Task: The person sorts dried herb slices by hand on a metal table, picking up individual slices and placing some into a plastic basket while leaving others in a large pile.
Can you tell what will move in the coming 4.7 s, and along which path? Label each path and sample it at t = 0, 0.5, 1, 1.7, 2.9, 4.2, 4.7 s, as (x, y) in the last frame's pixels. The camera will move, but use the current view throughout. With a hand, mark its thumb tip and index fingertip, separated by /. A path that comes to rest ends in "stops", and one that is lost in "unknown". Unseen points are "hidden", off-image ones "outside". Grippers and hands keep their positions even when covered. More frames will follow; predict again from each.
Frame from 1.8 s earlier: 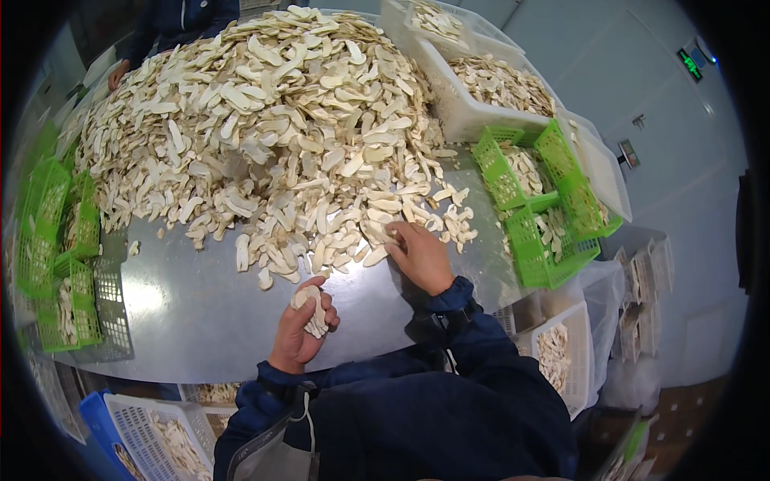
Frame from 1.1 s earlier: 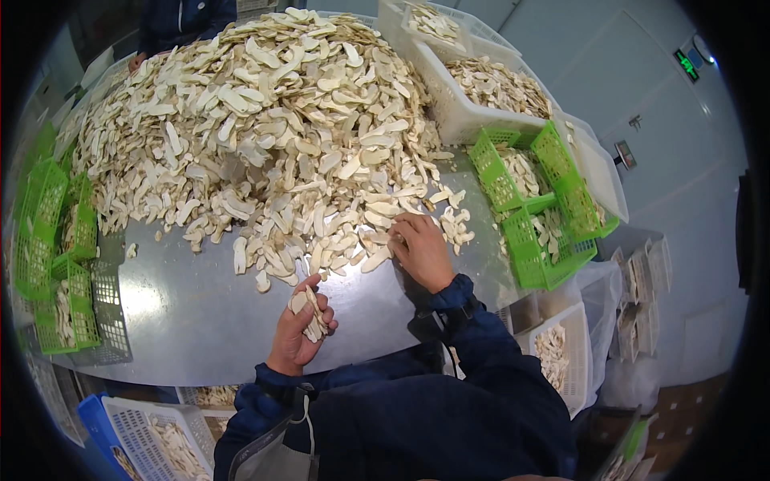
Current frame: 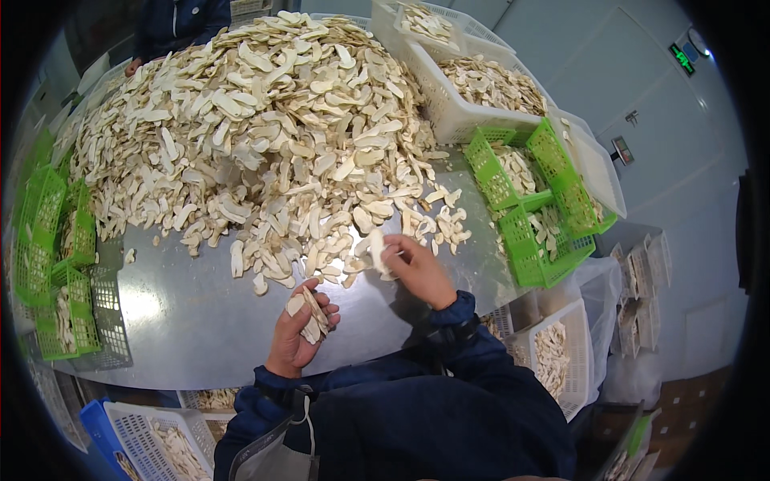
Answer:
bunch of dried herb slices: (309, 316) (305, 316) (316, 294) (212, 346) hidden hidden hidden
long pale herb slice: (378, 250) (319, 305) (334, 293) (217, 334) hidden hidden hidden
left hand: (306, 303)/(313, 281) (316, 310)/(311, 278) (334, 301)/(329, 270) (208, 342)/(199, 314) (299, 314)/(315, 303) (306, 306)/(331, 292) (311, 304)/(339, 292)
right hand: (385, 256)/(383, 241) (330, 306)/(324, 299) (346, 303)/(347, 289) (268, 305)/(254, 286) (398, 269)/(389, 257) (406, 272)/(403, 261) (404, 247)/(401, 232)

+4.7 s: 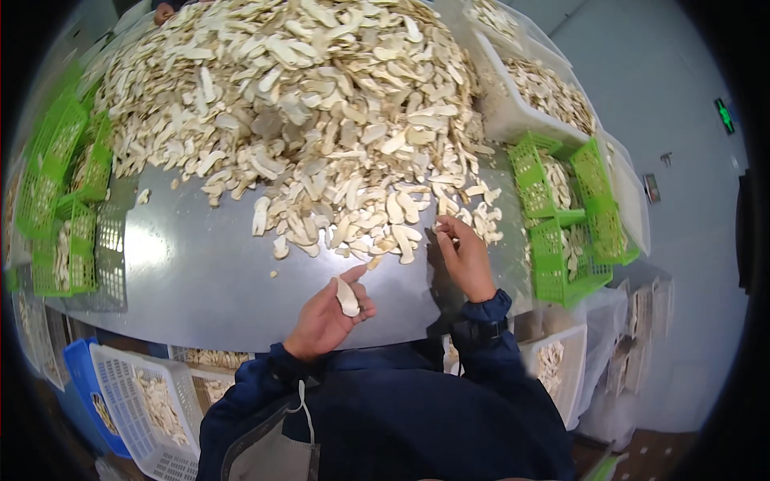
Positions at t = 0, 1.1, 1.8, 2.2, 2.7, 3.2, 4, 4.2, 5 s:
narrow pale herb slice: hidden hidden (403, 233) (517, 212) hidden hidden hidden hidden hidden
oval cream herb slice: hidden hidden (411, 204) (411, 204) (419, 208) (427, 212) (461, 210) hidden hidden
broad cream herb slice: hidden hidden (397, 208) (397, 208) (397, 208) (397, 208) (397, 208) (395, 208) (353, 289)
right hand: (438, 236)/(437, 221) (463, 235)/(467, 218) (413, 247)/(422, 243) (506, 224)/(503, 217) (412, 217)/(412, 197) (434, 224)/(432, 213) (461, 221)/(465, 208) (401, 219)/(406, 197) (401, 218)/(409, 195)

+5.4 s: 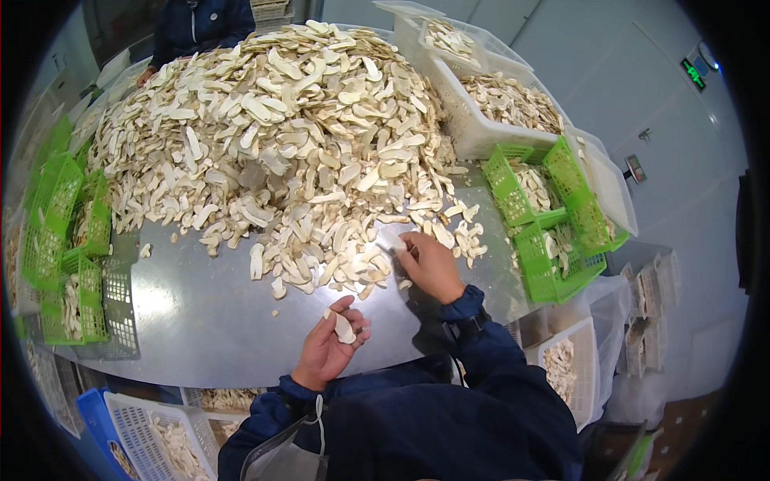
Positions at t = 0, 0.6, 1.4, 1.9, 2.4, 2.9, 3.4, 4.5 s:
tapered white herb slice: (344, 328) (341, 330) (343, 333) (342, 341) stops
elongated cream herb slice: hidden hidden (381, 249) (345, 318) (333, 318) (336, 320) (334, 319) (341, 324)
left hand: (327, 312)/(349, 297) (325, 312)/(347, 304) (314, 305)/(345, 301) stops
right hand: (399, 255)/(399, 243) (373, 264)/(368, 245) (392, 260)/(392, 241) (397, 268)/(394, 251) (384, 266)/(382, 255) (391, 273)/(390, 261) (379, 271)/(387, 265) (427, 247)/(428, 229)

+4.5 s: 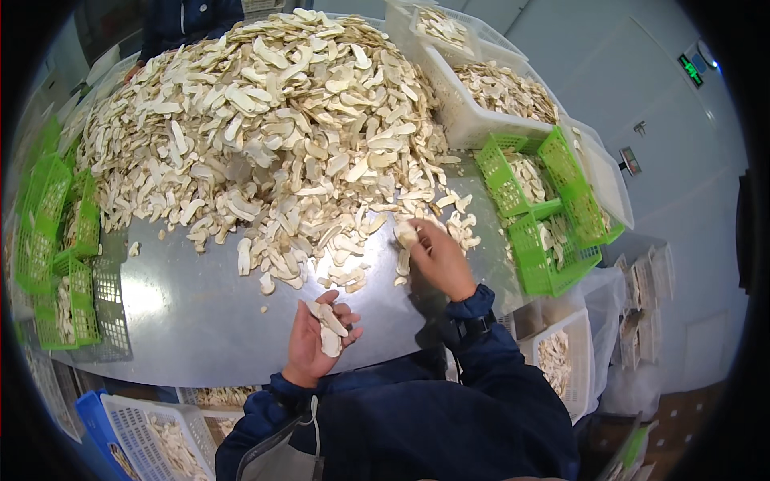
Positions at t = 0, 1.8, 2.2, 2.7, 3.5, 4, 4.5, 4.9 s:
tapered white herb slice: (330, 339) (247, 418) (270, 415) (274, 408) (283, 389) (280, 399) (278, 401) (282, 394)
left hand: (298, 301)/(333, 294) (213, 407)/(222, 397) (242, 407)/(249, 398) (243, 397)/(253, 388) (259, 367)/(272, 358) (259, 377)/(271, 368) (257, 380)/(269, 370) (260, 375)/(272, 363)
right hand: (417, 239)/(419, 220) (262, 360)/(238, 347) (259, 361)/(238, 348) (258, 363)/(238, 354) (261, 373)/(230, 361) stops

